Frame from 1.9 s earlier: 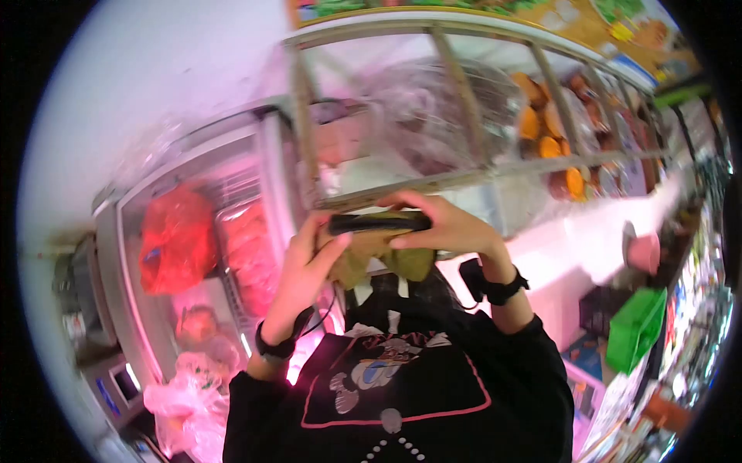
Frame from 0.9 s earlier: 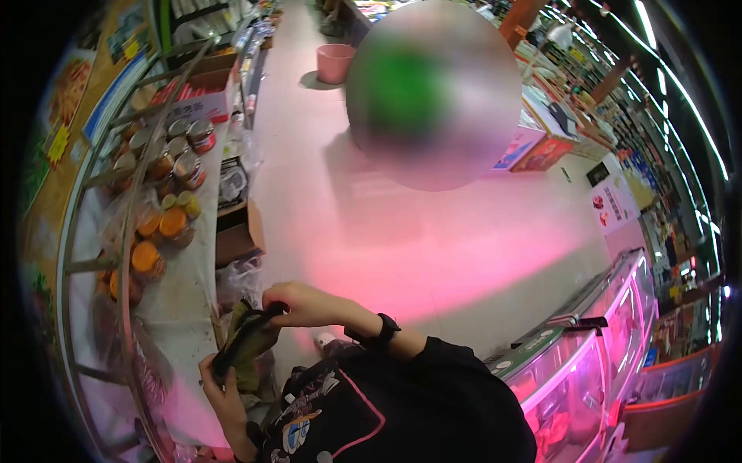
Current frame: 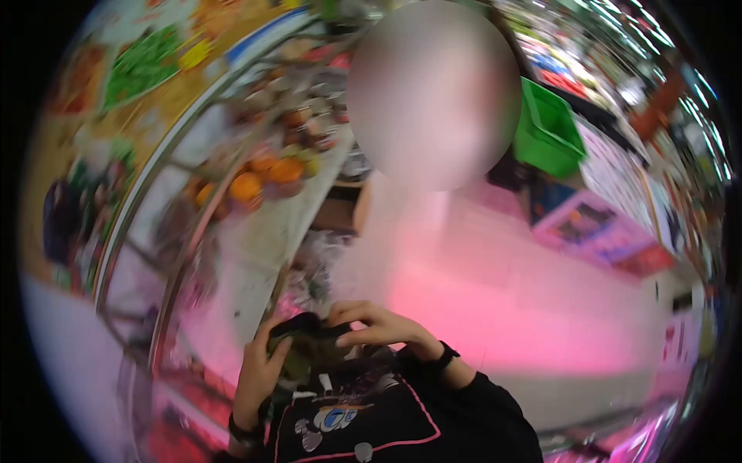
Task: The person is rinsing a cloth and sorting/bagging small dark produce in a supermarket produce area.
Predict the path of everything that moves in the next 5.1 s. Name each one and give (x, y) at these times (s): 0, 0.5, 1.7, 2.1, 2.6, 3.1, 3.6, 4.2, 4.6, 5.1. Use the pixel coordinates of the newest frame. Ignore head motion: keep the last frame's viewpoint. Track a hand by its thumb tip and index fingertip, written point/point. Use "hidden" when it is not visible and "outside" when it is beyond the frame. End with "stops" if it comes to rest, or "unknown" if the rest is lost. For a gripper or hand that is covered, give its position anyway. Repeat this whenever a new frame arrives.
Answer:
olive-green cloth with black trim: (304, 347) (275, 406) (324, 379) (319, 381) (304, 381) (263, 382) (184, 359) (195, 323) (331, 325) (373, 308)
left hand: (286, 339)/(280, 317) (258, 403)/(247, 390) (308, 376)/(297, 360) (293, 384)/(295, 368) (293, 384)/(295, 370) (246, 391)/(256, 375) (178, 373)/(173, 358) (193, 323)/(193, 312) (319, 323)/(332, 290) (366, 304)/(369, 277)
right hand: (338, 348)/(332, 336) (296, 385)/(293, 372) (342, 365)/(332, 368) (345, 353)/(327, 358) (326, 385)/(304, 377) (293, 401)/(266, 383) (188, 340)/(183, 331) (227, 316)/(224, 291) (351, 337)/(336, 290) (382, 319)/(382, 302)

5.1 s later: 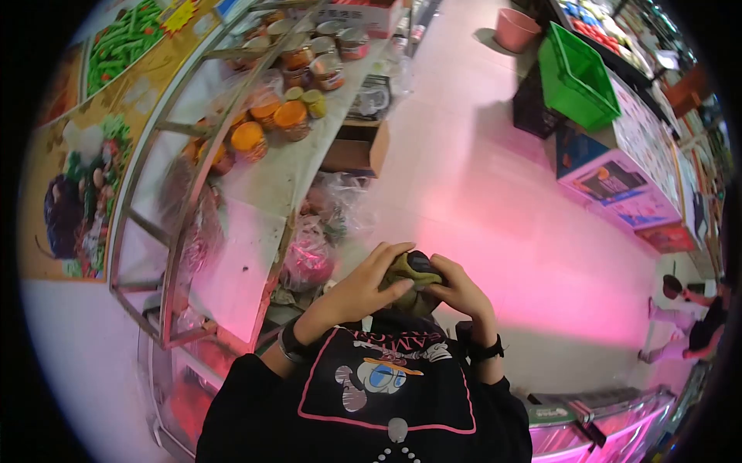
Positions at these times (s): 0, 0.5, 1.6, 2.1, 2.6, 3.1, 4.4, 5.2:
olive-green cloth with black trim: (414, 278) (302, 301) (251, 321) (256, 341) (265, 343) (242, 376) (148, 389) (147, 383)
left hand: (408, 277)/(412, 243) (284, 296)/(283, 279) (219, 325)/(222, 320) (228, 352)/(225, 345) (237, 355)/(234, 346) (220, 382)/(219, 365) (138, 399)/(130, 389) (136, 376)/(135, 365)
right hand: (422, 287)/(422, 268) (322, 309)/(312, 279) (280, 300)/(269, 292) (271, 313)/(256, 303) (293, 321)/(292, 312) (248, 376)/(224, 351) (157, 376)/(137, 360) (136, 389)/(137, 376)

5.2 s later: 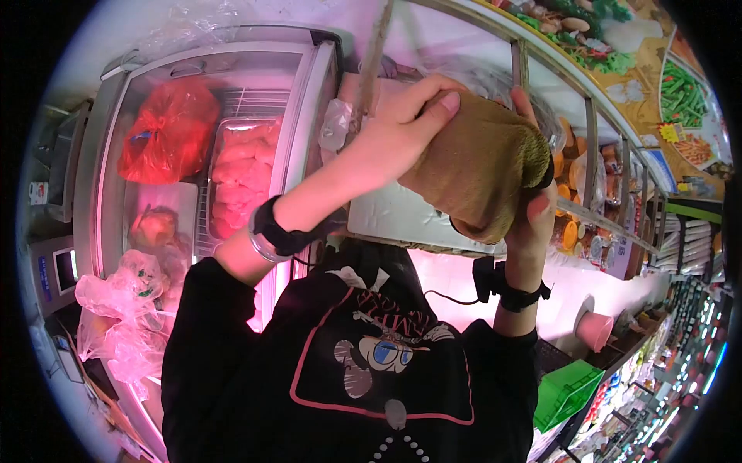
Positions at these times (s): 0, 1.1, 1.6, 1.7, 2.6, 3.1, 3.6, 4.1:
olive-green cloth with black trim: (478, 162) (389, 61) (381, 52) (379, 51) (404, 160) (396, 218) (377, 234) (448, 206)
left hand: (456, 99)/(467, 95) (364, 34)/(361, 12) (362, 29)/(360, 24) (362, 27)/(359, 24) (352, 176)/(373, 129) (369, 219)/(357, 177) (339, 242)/(341, 211) (363, 199)/(359, 176)
right hand: (538, 195)/(492, 134) (381, 31)/(374, 20) (371, 29)/(368, 17) (370, 26)/(368, 15) (456, 159)/(456, 136) (431, 212)/(431, 195) (428, 215)/(416, 195) (503, 202)/(500, 178)

